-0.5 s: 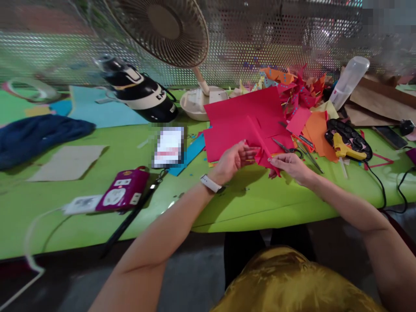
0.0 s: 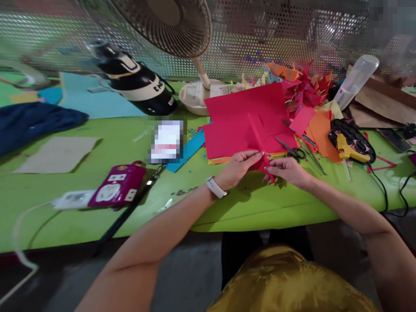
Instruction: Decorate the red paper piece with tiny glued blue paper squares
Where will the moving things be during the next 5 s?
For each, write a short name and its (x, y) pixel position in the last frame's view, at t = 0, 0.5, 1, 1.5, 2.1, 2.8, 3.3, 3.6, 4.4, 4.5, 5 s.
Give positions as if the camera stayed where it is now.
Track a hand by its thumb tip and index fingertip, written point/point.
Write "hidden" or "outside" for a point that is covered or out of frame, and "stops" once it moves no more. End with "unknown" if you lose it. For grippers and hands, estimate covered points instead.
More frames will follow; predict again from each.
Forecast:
right hand: (264, 170)/(265, 175) (272, 168)/(265, 162) (269, 170)/(264, 170) (269, 173)/(264, 172) (268, 171)/(267, 169) (272, 158)/(277, 160) (272, 159)/(277, 159) (272, 160)/(277, 160) (269, 163)/(275, 163) (269, 163)/(275, 163) (271, 160)/(275, 160)

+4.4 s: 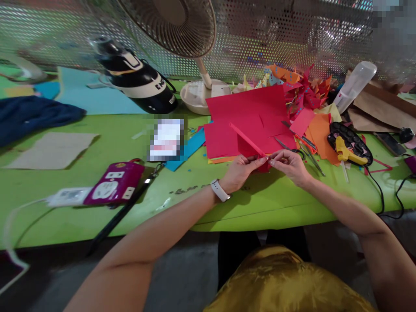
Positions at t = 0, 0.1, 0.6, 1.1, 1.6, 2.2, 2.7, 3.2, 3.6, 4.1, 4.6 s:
folded red paper piece: (259, 152) (259, 152) (258, 152) (258, 152) (259, 153) (259, 154) (259, 154) (260, 154) (260, 154) (262, 157) (264, 161)
left hand: (267, 159)/(269, 158) (267, 159)/(269, 159) (266, 158)/(267, 156) (265, 158)/(268, 157) (267, 159)/(268, 160) (265, 157)/(266, 157) (264, 157)/(266, 157) (264, 157)/(266, 157) (264, 159)/(265, 159) (267, 165)/(266, 167) (271, 171)/(269, 174)
right hand: (270, 163)/(274, 164) (270, 163)/(275, 164) (271, 160)/(275, 160) (267, 162)/(270, 167) (266, 163)/(269, 168) (263, 167)/(269, 173) (263, 168)/(268, 174) (261, 171)/(269, 174) (270, 164)/(269, 169) (270, 172)/(269, 177) (271, 181)/(271, 186)

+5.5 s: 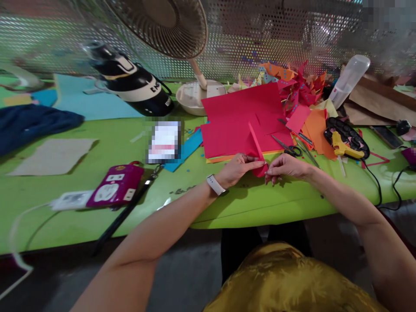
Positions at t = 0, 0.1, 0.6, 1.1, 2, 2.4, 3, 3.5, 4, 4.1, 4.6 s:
folded red paper piece: (259, 156) (259, 156) (258, 154) (258, 157) (257, 147) (264, 137) (258, 145) (261, 150) stops
left hand: (267, 164)/(264, 166) (267, 164)/(264, 166) (266, 161)/(266, 163) (265, 168)/(263, 169) (245, 154)/(247, 152) (239, 134)/(251, 140) (255, 149)/(254, 150) (259, 156)/(258, 158) (261, 156)/(261, 157) (262, 157)/(264, 158) (262, 159)/(266, 159)
right hand: (265, 174)/(267, 179) (265, 174)/(267, 179) (261, 173)/(263, 178) (266, 159)/(269, 171) (276, 153)/(278, 156) (270, 157)/(272, 158) (269, 165)/(265, 155) (266, 172)/(256, 169) (264, 164)/(265, 169) (264, 163)/(268, 168) (264, 163)/(272, 169)

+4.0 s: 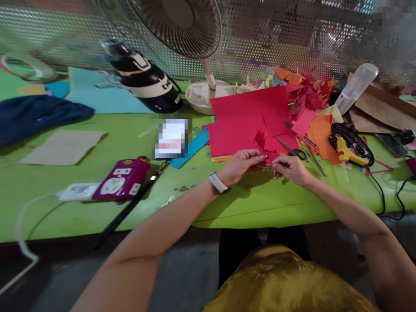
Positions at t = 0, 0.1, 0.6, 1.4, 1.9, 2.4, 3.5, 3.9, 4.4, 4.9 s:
right hand: (270, 166)/(270, 171) (269, 165)/(272, 170) (270, 166)/(276, 172) (268, 167)/(275, 173) (270, 166)/(272, 169) (271, 167)/(271, 167) (277, 160)/(276, 163) (269, 166)/(271, 164) (267, 164)/(269, 167) (266, 164)/(270, 169)

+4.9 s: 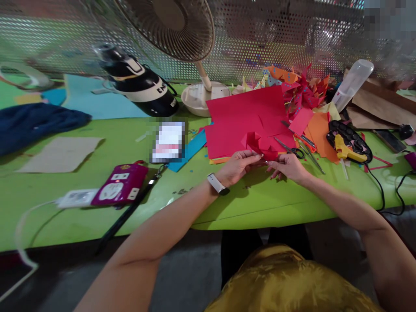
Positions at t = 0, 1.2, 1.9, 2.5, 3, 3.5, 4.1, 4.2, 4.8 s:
folded red paper piece: (261, 148) (260, 147) (261, 151) (264, 151) (262, 143) (265, 147) (265, 143) (265, 143) (262, 139)
left hand: (263, 157)/(262, 157) (261, 156)/(261, 156) (262, 156)/(260, 160) (256, 157)/(259, 155) (259, 155)/(244, 125) unknown
right hand: (264, 164)/(268, 169) (281, 146)/(272, 167) (280, 151)/(280, 157) (275, 156)/(276, 160) (276, 155)/(278, 157) (281, 151)/(281, 151) (284, 144)/(284, 137) stops

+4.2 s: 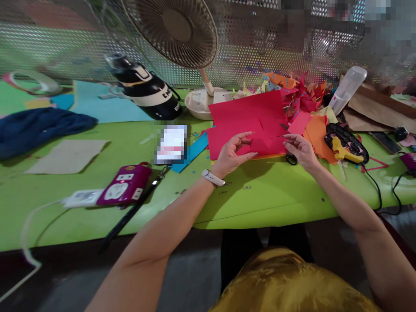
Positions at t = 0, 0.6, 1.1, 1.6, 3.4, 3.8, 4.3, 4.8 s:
folded red paper piece: (265, 144) (261, 141) (254, 139) (259, 144) (246, 134) stops
blue paper strip: (192, 152) (192, 152) (192, 152) (192, 152) hidden (198, 140) (247, 142) (267, 169)
left hand: (256, 155)/(251, 133) (248, 146)/(245, 130) (240, 147)/(237, 127) (248, 148)/(247, 142) unknown
right hand: (284, 144)/(283, 138) (282, 147)/(282, 136) (281, 150)/(278, 141) (282, 150)/(278, 143) (279, 156)/(272, 155) (277, 158)/(271, 158) (282, 155)/(275, 145) (277, 172)/(275, 175)

